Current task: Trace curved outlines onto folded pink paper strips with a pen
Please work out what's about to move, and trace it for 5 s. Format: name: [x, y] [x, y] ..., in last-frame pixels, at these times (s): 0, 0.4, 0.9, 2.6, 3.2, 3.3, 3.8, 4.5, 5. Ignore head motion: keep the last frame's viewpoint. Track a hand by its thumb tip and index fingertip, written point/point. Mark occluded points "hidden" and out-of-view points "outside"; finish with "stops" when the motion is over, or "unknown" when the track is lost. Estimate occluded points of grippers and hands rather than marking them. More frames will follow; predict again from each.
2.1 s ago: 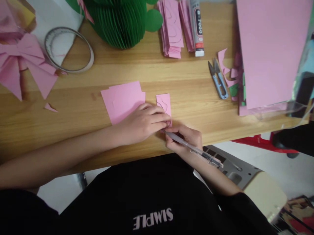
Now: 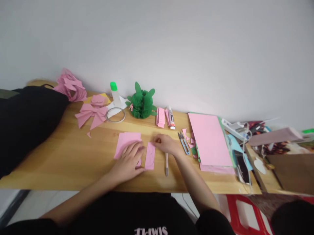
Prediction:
folded pink strip with traced outline: [150, 155] [164, 121] [162, 118] hidden hidden hidden [169, 96] stops
pink curved paper template: [139, 162] [138, 156] [140, 154] stops
small pink paper sheet: [129, 142] [133, 142] [130, 146] [166, 113] [165, 118] [165, 119] [163, 121] [162, 130] [159, 133]
left hand: [144, 166]/[147, 149] [135, 151]/[138, 136] [126, 152]/[129, 140] [149, 93]/[177, 118] unknown
right hand: [154, 144]/[154, 145] [167, 114]/[170, 117] [162, 107]/[164, 106] [174, 109]/[175, 116] [179, 108]/[181, 119] [178, 109]/[179, 119] [179, 108]/[169, 115] [171, 115]/[172, 117] [172, 116]/[172, 120]

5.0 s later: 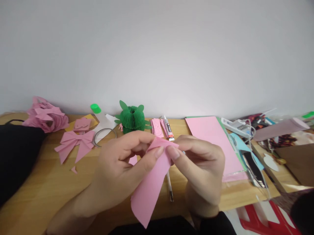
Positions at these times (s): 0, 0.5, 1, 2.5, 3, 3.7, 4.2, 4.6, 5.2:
small pink paper sheet: [152, 180] [152, 183] [154, 182] [156, 178] [160, 164] [171, 155] [173, 143] [170, 150] [179, 145]
left hand: [158, 148]/[164, 151] [159, 148]/[163, 154] [158, 145]/[160, 152] [153, 137]/[156, 149] [169, 148]/[170, 160] [164, 144]/[142, 159] [168, 140]/[170, 146] [169, 145]/[168, 150] [166, 144]/[168, 150]
right hand: [166, 149]/[167, 159] [167, 152]/[167, 163] [165, 150]/[163, 158] [163, 148]/[162, 157] [171, 139]/[173, 153] [186, 130]/[188, 147] [192, 130]/[189, 142] [185, 136]/[184, 145] [203, 135]/[200, 141]

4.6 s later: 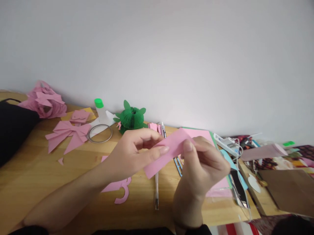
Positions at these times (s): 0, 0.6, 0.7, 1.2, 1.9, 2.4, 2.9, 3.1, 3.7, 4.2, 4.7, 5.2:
small pink paper sheet: [168, 152] [177, 149] [176, 149] [180, 152] [165, 155] [153, 162] [159, 157] [165, 166] [193, 188] [151, 210] [151, 194] [145, 171]
left hand: [168, 147]/[165, 152] [164, 146]/[166, 152] [164, 146]/[166, 152] [164, 149]/[165, 157] [144, 148]/[148, 164] [146, 149]/[150, 165] [146, 147]/[148, 159] [155, 153]/[155, 164] [146, 163]/[147, 164] [141, 201]/[136, 207] [140, 192]/[135, 189] [136, 181]/[130, 178]
right hand: [183, 141]/[181, 149] [199, 142]/[195, 147] [200, 143]/[195, 147] [205, 150]/[195, 158] [186, 152]/[185, 159] [157, 153]/[157, 164] [205, 135]/[212, 145] [178, 154]/[185, 168] [208, 182]/[215, 194] [163, 204]/[166, 205] [164, 184]/[166, 187] [157, 177]/[156, 166]

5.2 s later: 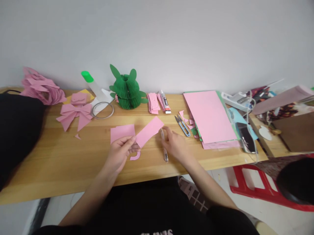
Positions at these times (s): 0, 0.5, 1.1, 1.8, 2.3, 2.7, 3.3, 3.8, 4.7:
clear white pen: [164, 144] [169, 136] [165, 142] [167, 158] [164, 150] [163, 153] stops
pink curved paper template: [137, 154] [137, 154] [138, 149] [145, 153] [152, 140] stops
small pink paper sheet: [149, 132] [144, 121] [155, 141] [151, 141] [152, 139] stops
left hand: [140, 139]/[137, 141] [139, 132]/[136, 136] [136, 170]/[137, 161] [138, 168]/[146, 165] [146, 141]/[147, 142] [147, 140]/[148, 137] [147, 141]/[150, 137] stops
right hand: [163, 139]/[161, 131] [156, 131]/[165, 126] [157, 139]/[161, 135] [154, 149]/[160, 149] [157, 143]/[160, 140] [157, 144]/[158, 141] stops

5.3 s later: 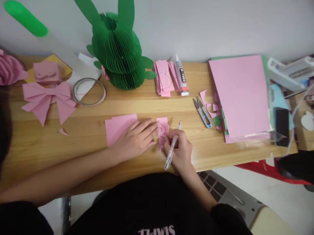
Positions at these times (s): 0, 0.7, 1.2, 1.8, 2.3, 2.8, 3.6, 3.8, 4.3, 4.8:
clear white pen: [173, 146] [171, 144] [175, 153] [168, 154] [169, 156] [189, 148] [186, 149] [187, 148] stops
left hand: [155, 140]/[160, 130] [156, 145]/[159, 135] [156, 147]/[160, 133] [159, 146]/[160, 133] [156, 142]/[162, 135] [152, 139]/[162, 135] stops
right hand: [167, 138]/[169, 136] [166, 138]/[167, 137] [167, 149]/[169, 145] [166, 150]/[161, 146] [167, 149]/[161, 144] [169, 138]/[168, 135] [166, 138]/[167, 137] stops

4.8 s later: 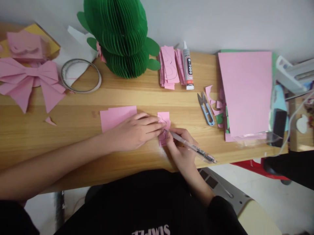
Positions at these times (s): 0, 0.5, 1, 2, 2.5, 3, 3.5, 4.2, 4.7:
clear white pen: [190, 145] [189, 146] [190, 144] [188, 143] [187, 143] [187, 143] [186, 142] [185, 137] [188, 138]
right hand: [167, 133]/[168, 132] [167, 133]/[168, 132] [170, 131]/[170, 129] [170, 130]/[170, 128] [170, 130]/[170, 128] [170, 130]/[170, 128] [170, 129]/[169, 127] [167, 126]/[165, 123] [169, 126]/[168, 125]

